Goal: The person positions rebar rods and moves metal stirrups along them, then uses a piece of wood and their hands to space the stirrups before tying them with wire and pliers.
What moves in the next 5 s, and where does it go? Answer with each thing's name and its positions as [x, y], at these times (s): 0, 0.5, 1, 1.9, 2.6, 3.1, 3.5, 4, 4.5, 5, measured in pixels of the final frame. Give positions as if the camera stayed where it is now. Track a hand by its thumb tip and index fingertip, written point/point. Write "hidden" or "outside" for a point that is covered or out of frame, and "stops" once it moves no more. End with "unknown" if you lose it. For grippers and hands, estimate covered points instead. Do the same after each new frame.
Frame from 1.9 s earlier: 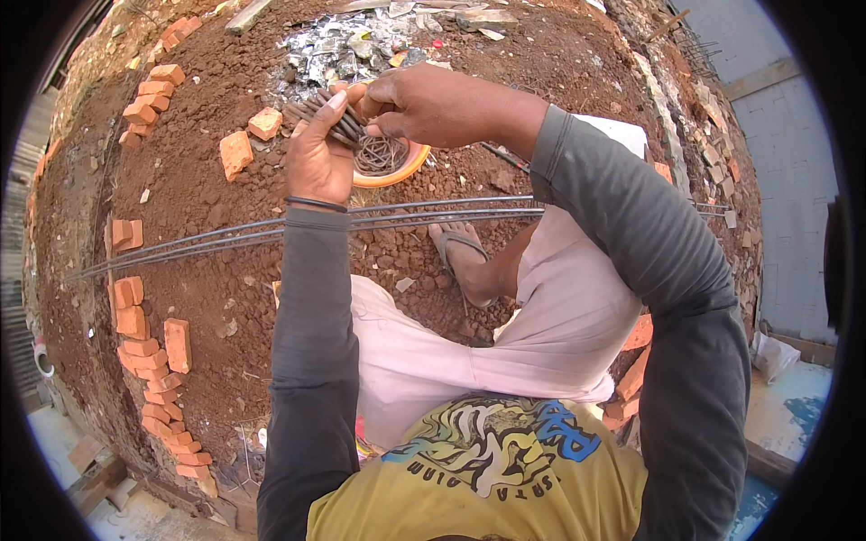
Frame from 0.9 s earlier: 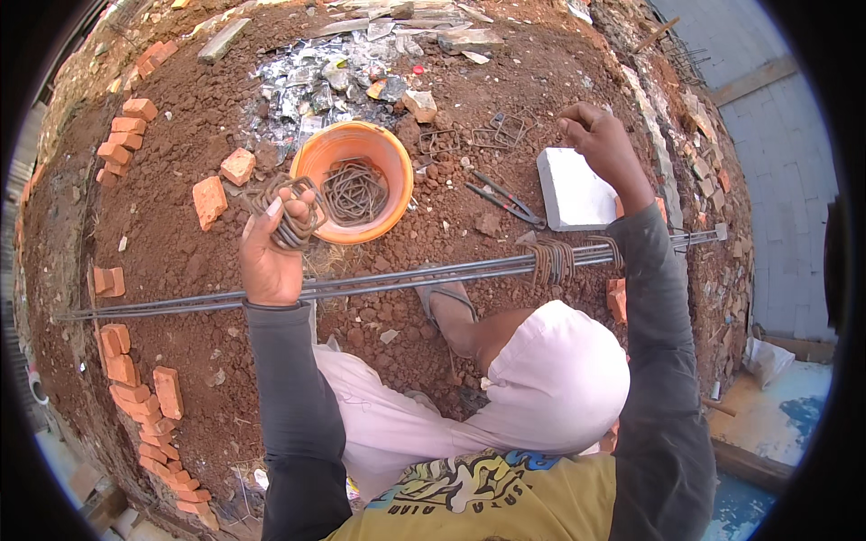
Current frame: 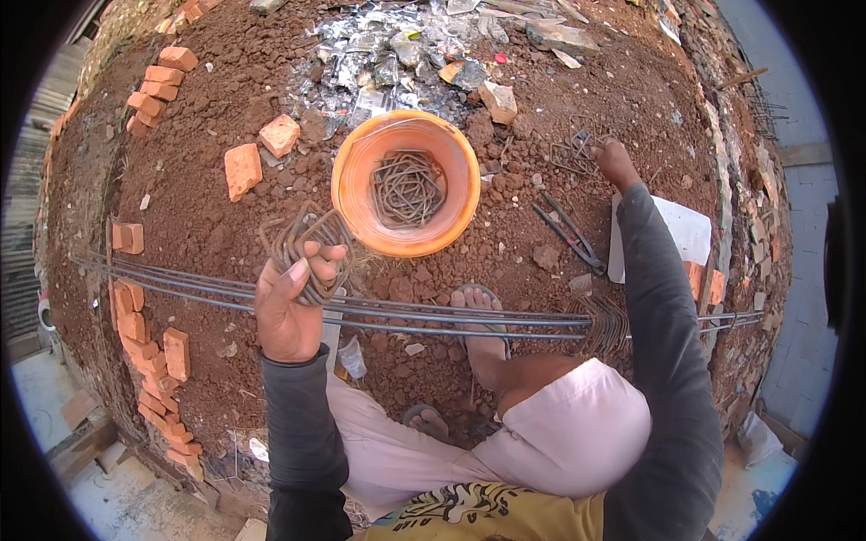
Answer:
handful of rusty metal stirrups: [307, 254] [400, 168] [417, 192] stops
bundle of long steel rebar rods: [426, 319] [426, 319] [426, 319] [426, 319] [426, 319] [426, 319] [426, 319] [553, 307] [573, 303] [576, 309]
rusty rectangular stirrup: hidden hidden hidden hidden [654, 317] [654, 317] [654, 317] [638, 314] [631, 304] [623, 298]
left hand: [300, 269]/[313, 244] [430, 195]/[420, 182] [389, 203]/[393, 170] [426, 427]/[431, 378] [236, 245]/[234, 216] [367, 494]/[360, 464] [635, 346]/[640, 322] [632, 331]/[621, 327] [642, 326]/[626, 326] [643, 321]/[627, 323]
right hand: [589, 146]/[595, 147] [605, 167]/[606, 153] [652, 234]/[657, 223] [622, 325]/[615, 326] [692, 349]/[691, 352] [661, 442]/[663, 442] [696, 338]/[705, 336] [647, 341]/[645, 335] [651, 338]/[654, 337] [651, 334]/[650, 333]

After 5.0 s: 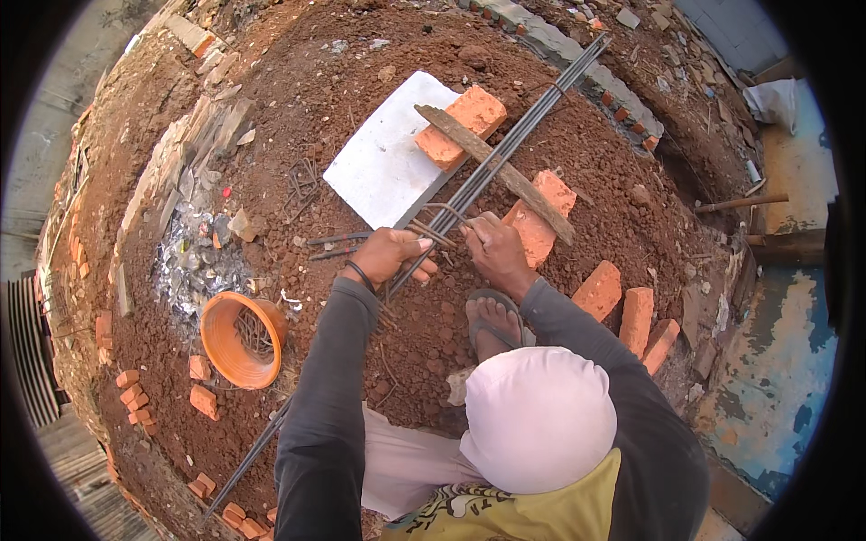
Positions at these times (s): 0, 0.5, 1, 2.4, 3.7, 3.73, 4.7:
bundle of long steel rebar rods: [392, 287] [391, 287] [391, 288] [402, 284] [335, 349] stops
cluster of rusty rectangular stirrups: [383, 315] [383, 315] [383, 315] [383, 315] [275, 426] [273, 428] [244, 463]
rusty rectangular stirrup: [447, 215] [475, 177] [475, 175] [481, 168] stops
rusty rectangular stirrup: [430, 234] [434, 232] [431, 235] [443, 223] [441, 224] [438, 223] [455, 204]
left hand: [428, 240]/[430, 253] [426, 237]/[427, 249] [421, 242]/[422, 254] [424, 243]/[421, 247] [292, 430]/[267, 400] [292, 430]/[266, 398] [290, 428]/[262, 405]
right hand: [468, 228]/[470, 225] [491, 191]/[495, 190] [490, 188]/[494, 184] [445, 238]/[453, 232] [414, 299]/[417, 281] [415, 299]/[418, 282] [428, 311]/[417, 293]

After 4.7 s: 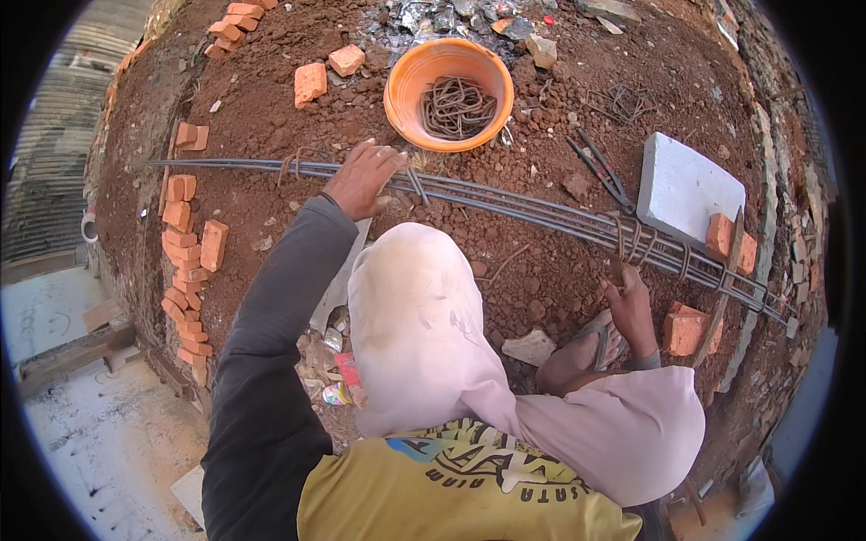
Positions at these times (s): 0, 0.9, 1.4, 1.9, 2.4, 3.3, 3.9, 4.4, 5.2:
rusty rectangular stirrup: [685, 261] [685, 261] [685, 261] [685, 261] [685, 261] [685, 261] [714, 268] [730, 283] [730, 283]
rusty rectangular stirrup: [624, 238] [595, 225] [567, 218] stops
left hand: [378, 198]/[396, 153] [555, 240]/[584, 197] [537, 222]/[563, 161] [477, 214]/[498, 173] [561, 233]/[578, 183] [604, 253]/[626, 211] [586, 242]/[598, 189] [610, 254]/[626, 211] [552, 237]/[566, 181]
right hand: [606, 284]/[612, 265] [625, 263]/[649, 224] [614, 253]/[624, 221] [670, 280]/[696, 244] [635, 261]/[644, 221] [653, 265]/[662, 229] [718, 288]/[729, 281] [660, 281]/[673, 265] [618, 265]/[633, 215]

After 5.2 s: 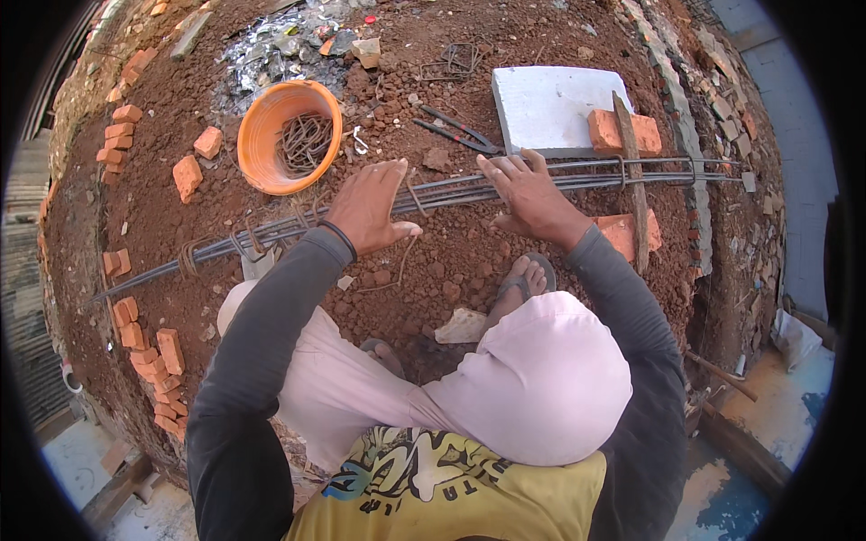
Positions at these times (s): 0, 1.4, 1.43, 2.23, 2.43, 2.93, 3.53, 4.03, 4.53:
left hand: [408, 221]/[397, 164] [421, 181]/[415, 125] [390, 181]/[381, 128] [272, 246]/[268, 206] [226, 271]/[219, 232] [328, 242]/[308, 194] [251, 267]/[245, 222] [211, 328]/[183, 294] [217, 340]/[202, 321]
right hand: [495, 213]/[483, 160] [588, 177]/[587, 120] [574, 175]/[569, 116] [368, 242]/[322, 194] [368, 240]/[326, 194] [342, 234]/[317, 195] [294, 248]/[268, 205] [339, 74]/[355, 41] [267, 284]/[277, 260]

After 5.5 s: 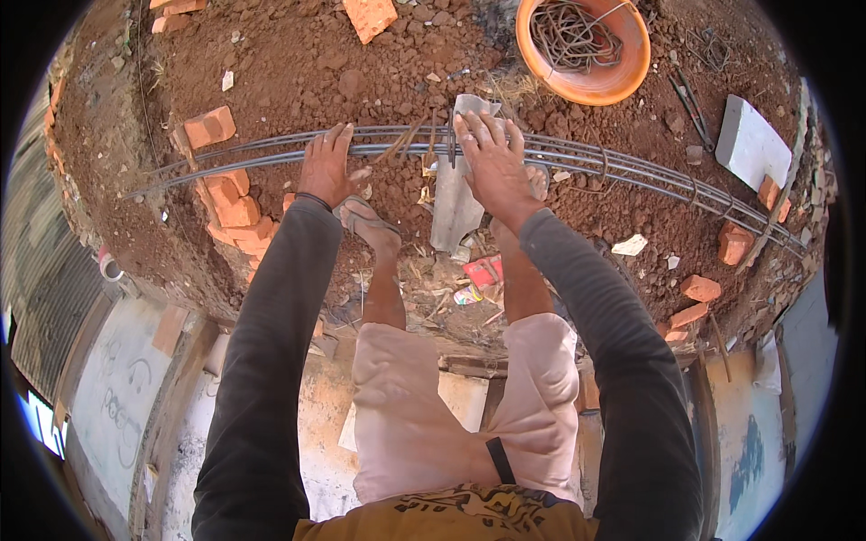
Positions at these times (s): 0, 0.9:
right hand: [483, 165]/[463, 119] [453, 165]/[444, 110]

